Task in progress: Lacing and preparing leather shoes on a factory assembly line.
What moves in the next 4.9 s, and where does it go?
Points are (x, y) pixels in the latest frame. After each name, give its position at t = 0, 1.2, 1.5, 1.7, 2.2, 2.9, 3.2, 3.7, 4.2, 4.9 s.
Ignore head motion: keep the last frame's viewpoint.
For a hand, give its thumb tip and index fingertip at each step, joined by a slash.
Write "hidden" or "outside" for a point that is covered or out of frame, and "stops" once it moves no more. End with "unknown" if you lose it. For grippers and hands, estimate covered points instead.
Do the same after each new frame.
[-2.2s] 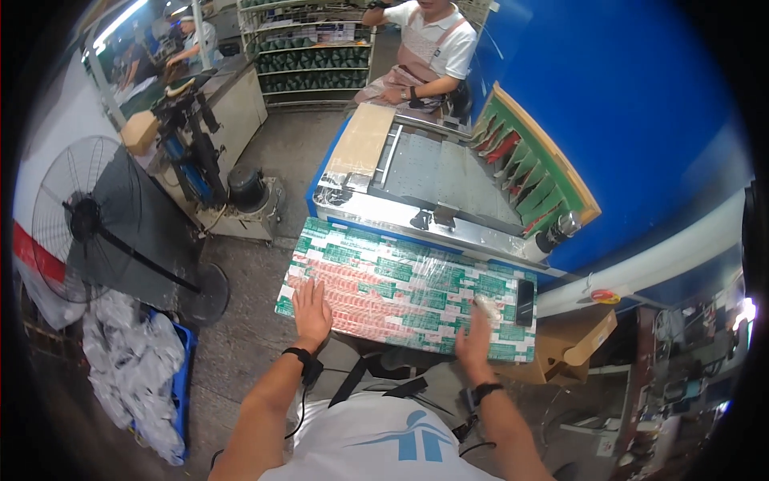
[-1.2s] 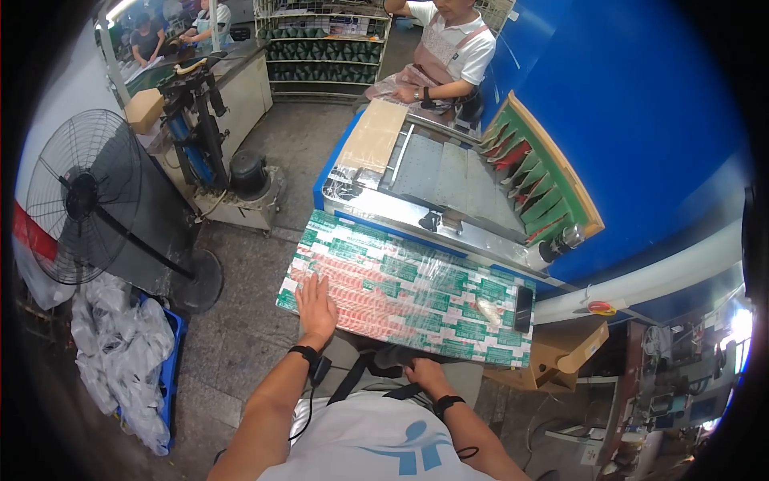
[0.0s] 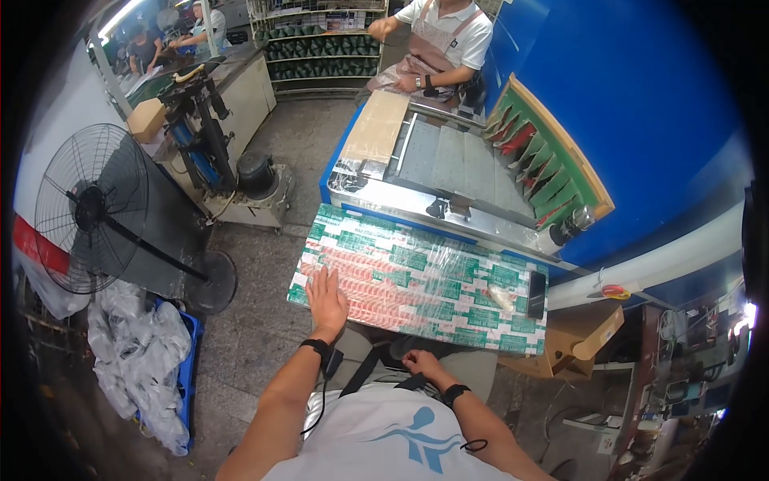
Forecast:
left hand: (338, 293)/(334, 271) (339, 292)/(334, 271) (339, 292)/(334, 271) (339, 293)/(334, 271) (339, 289)/(334, 266) (338, 292)/(334, 271) (381, 273)/(394, 245) (326, 427)/(278, 435) (573, 439)/(535, 447) (565, 417)/(530, 429)

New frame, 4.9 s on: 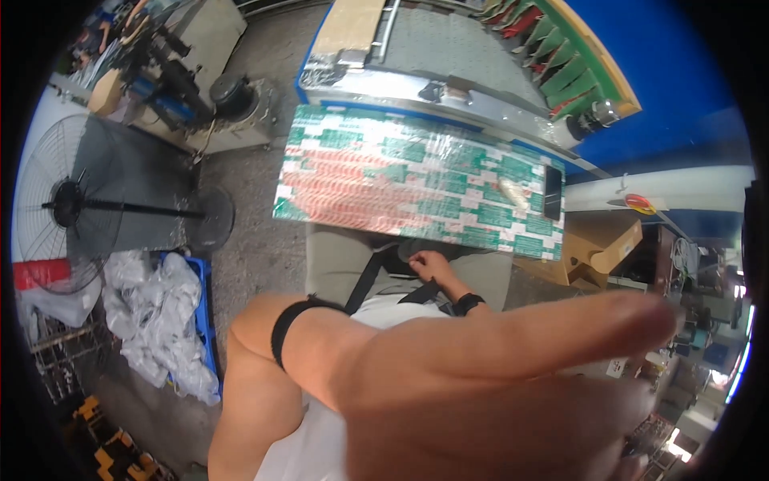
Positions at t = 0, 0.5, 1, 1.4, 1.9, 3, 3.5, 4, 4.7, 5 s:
left hand: (614, 457)/(556, 449) outside/(503, 479) (595, 457)/(561, 440) (410, 242)/(416, 228) (387, 254)/(387, 245) (394, 276)/(391, 269) (394, 263)/(390, 257) (394, 257)/(393, 255) stops

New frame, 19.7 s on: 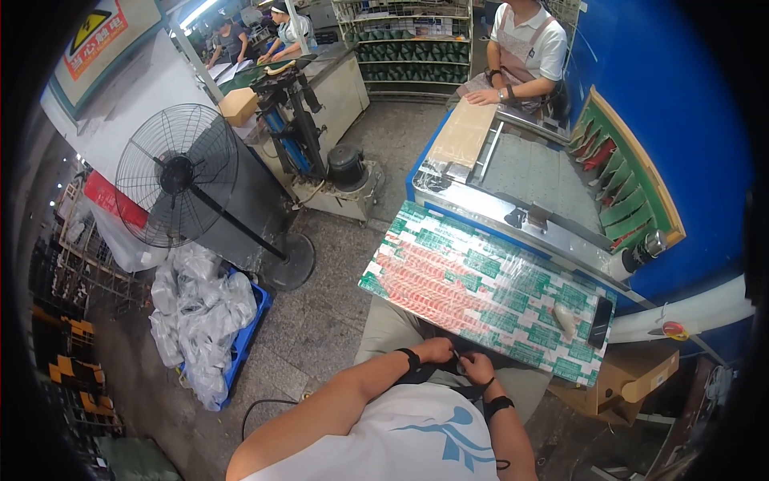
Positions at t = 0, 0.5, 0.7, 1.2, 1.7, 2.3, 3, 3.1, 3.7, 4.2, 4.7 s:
brown leather shoe on green last: hidden hidden hidden hidden hidden hidden (593, 214) (593, 214) (583, 213) (581, 179) (470, 289)
left hand: (450, 355)/(449, 354) (457, 356)/(447, 356) (456, 354)/(448, 353) (450, 353)/(449, 351) (449, 354)/(447, 353) (445, 354)/(443, 352) (433, 250)/(434, 234) (434, 253)/(434, 234) (429, 262)/(429, 239) stops
right hand: (461, 358)/(462, 357) (460, 359)/(461, 357) (461, 358)/(461, 357) (460, 359)/(461, 357) (459, 358)/(460, 357) (454, 357)/(455, 354) (565, 255)/(561, 252) (581, 230)/(581, 227) (581, 196)/(606, 197) (586, 171)/(577, 177) (476, 285)/(492, 271)

